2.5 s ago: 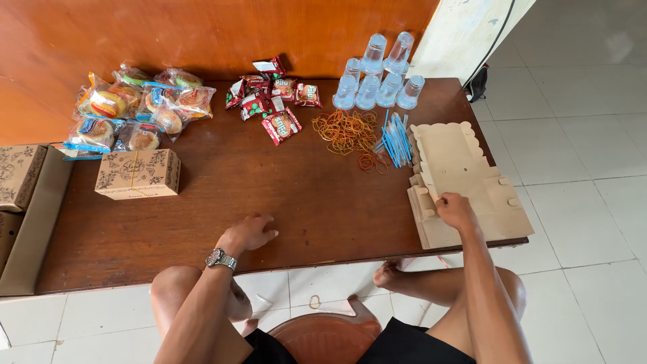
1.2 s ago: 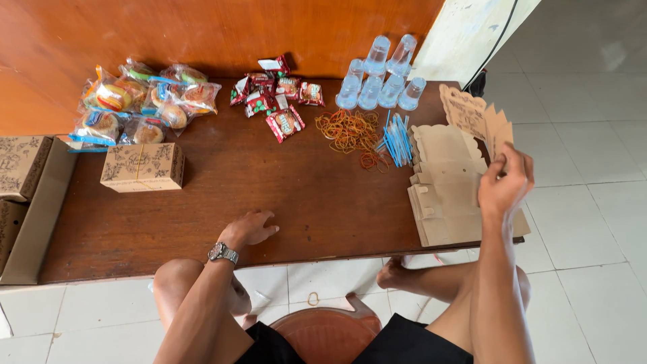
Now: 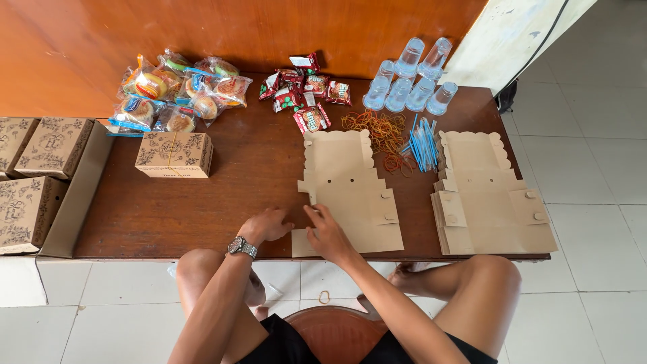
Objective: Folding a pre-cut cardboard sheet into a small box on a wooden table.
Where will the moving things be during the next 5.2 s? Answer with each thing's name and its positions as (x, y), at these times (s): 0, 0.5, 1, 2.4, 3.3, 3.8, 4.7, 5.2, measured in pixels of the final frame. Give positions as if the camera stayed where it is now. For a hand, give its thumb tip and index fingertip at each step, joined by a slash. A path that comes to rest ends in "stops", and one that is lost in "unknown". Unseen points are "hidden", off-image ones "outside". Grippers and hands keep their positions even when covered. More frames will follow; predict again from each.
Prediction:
pre-cut brown cardboard box sheet: (347, 196) (343, 197) (339, 193) (336, 185) stops
left hand: (292, 224)/(285, 216) (319, 238)/(322, 220) (315, 254)/(325, 224) (313, 229)/(342, 216) (333, 229)/(332, 219) (334, 229)/(331, 219) (298, 229)/(298, 217) (303, 234)/(302, 207)
right hand: (309, 228)/(305, 206) (370, 244)/(365, 216) (363, 253)/(354, 223) (359, 213)/(363, 200) (344, 229)/(352, 220) (345, 227)/(353, 219) (376, 226)/(375, 216) (370, 229)/(372, 216)

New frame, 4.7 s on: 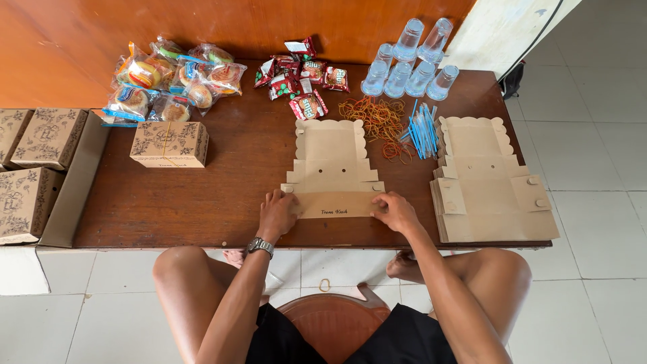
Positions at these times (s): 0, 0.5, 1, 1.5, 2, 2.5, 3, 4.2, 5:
pre-cut brown cardboard box sheet: (332, 173) (333, 172) (332, 175) (332, 176) (332, 173) (335, 181) (333, 179) (332, 188) (332, 186)
left hand: (295, 217)/(295, 205) (300, 222)/(299, 195) (297, 218)/(300, 199) (294, 221)/(299, 202) (291, 209)/(295, 204) (289, 192)/(281, 197) (291, 186)/(276, 170) (305, 193)/(314, 190) (315, 203)/(317, 183)
right hand: (374, 214)/(374, 204) (368, 217)/(370, 204) (367, 219)/(367, 206) (367, 220)/(367, 211) (375, 209)/(371, 207) (379, 190)/(382, 180) (379, 202)/(378, 184) (372, 193)/(367, 186) (362, 200)/(357, 188)

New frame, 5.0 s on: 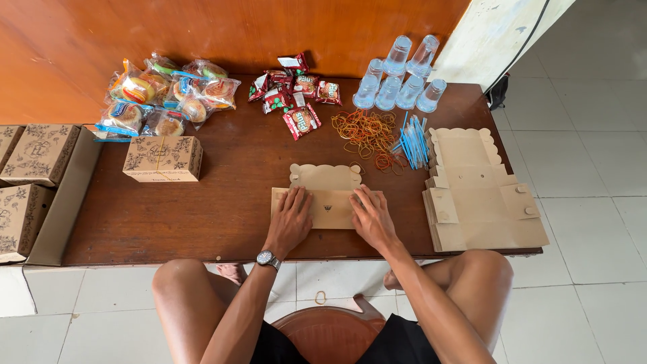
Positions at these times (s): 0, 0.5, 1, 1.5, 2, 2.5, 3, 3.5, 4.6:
left hand: (309, 216)/(311, 195) (316, 224)/(315, 200) (317, 227)/(313, 202) (324, 228)/(314, 204) (321, 231)/(307, 207) (293, 231)/(288, 211) (332, 244)/(333, 223) (334, 246)/(326, 222) (334, 246)/(326, 224)
right hand: (356, 212)/(352, 199) (342, 222)/(343, 204) (342, 224)/(340, 206) (327, 228)/(341, 206) (327, 228)/(340, 206) (327, 229)/(340, 206) (331, 229)/(339, 206) (338, 228)/(342, 207) (348, 191)/(348, 181)

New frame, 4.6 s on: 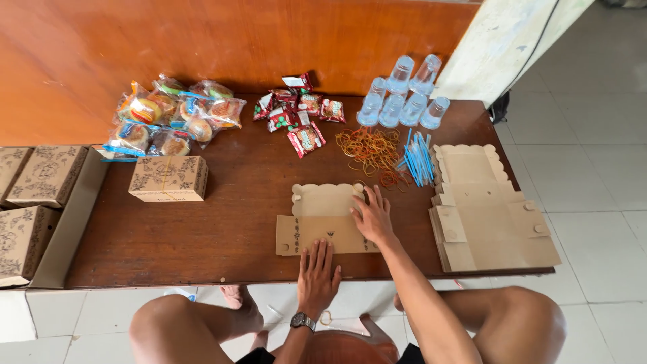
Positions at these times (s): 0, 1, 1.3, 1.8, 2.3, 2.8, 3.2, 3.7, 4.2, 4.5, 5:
left hand: (339, 267)/(331, 243) (338, 266)/(330, 242) (338, 266)/(330, 242) (337, 266)/(330, 243) (329, 226)/(322, 211) (322, 212)/(310, 194) (319, 216)/(310, 195) (318, 217)/(310, 195) (318, 213)/(308, 194) (337, 207)/(327, 187) (338, 208)/(327, 196)
right hand: (353, 209)/(353, 198) (326, 203)/(323, 181) (329, 205)/(324, 186) (320, 215)/(323, 198) (326, 223)/(323, 199) (324, 217)/(322, 199) (318, 207)/(319, 199) (308, 210)/(316, 193) (336, 210)/(344, 192) (339, 215)/(343, 193) (342, 217)/(344, 194)

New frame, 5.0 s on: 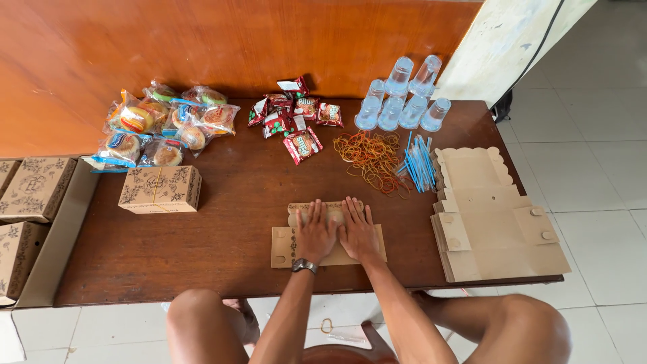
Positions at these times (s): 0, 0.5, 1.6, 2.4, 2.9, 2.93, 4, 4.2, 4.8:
left hand: (337, 218)/(325, 204) (315, 226)/(305, 205) (326, 260)/(329, 232) (326, 260)/(330, 234) (326, 250)/(332, 228) (326, 250)/(332, 228) (346, 275)/(338, 265) (347, 275)/(339, 263) (337, 245)/(335, 232)
right hand: (341, 225)/(343, 201) (340, 223)/(343, 202) (325, 211)/(327, 202) (325, 214)/(324, 203) (328, 208)/(326, 199) (329, 205)/(327, 196) (342, 227)/(340, 226) (337, 239)/(337, 237) (335, 244)/(339, 241)

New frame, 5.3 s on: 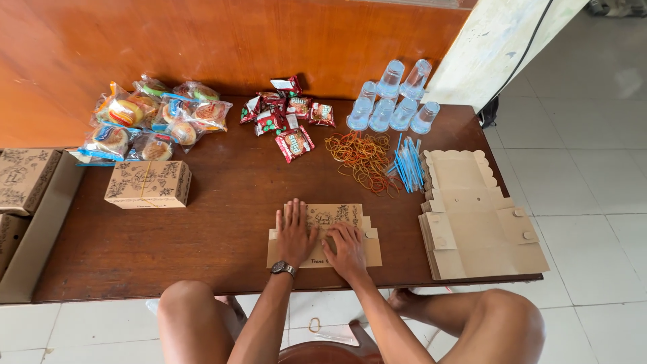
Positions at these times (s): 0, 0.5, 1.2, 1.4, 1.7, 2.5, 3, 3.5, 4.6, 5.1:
pre-cut brown cardboard box sheet: (323, 236) (325, 235) (324, 236) (324, 236) (325, 235) (324, 236) (324, 236) (323, 237) (326, 218) (322, 221)
left hand: (316, 224)/(304, 203) (310, 226)/(302, 203) (314, 224)/(302, 202) (314, 224)/(302, 202) (314, 223)/(302, 202) (347, 226)/(337, 206) (307, 225)/(298, 205) (295, 233)/(288, 234) (306, 215)/(302, 200) (323, 262)/(322, 238)
right hand: (322, 240)/(328, 237) (308, 219)/(313, 215) (315, 221)/(322, 205) (328, 221)/(337, 205) (336, 222)/(347, 203) (342, 230)/(348, 204) (336, 225)/(347, 205) (348, 223)/(353, 211) (361, 220)/(362, 223) (364, 213)/(361, 218)

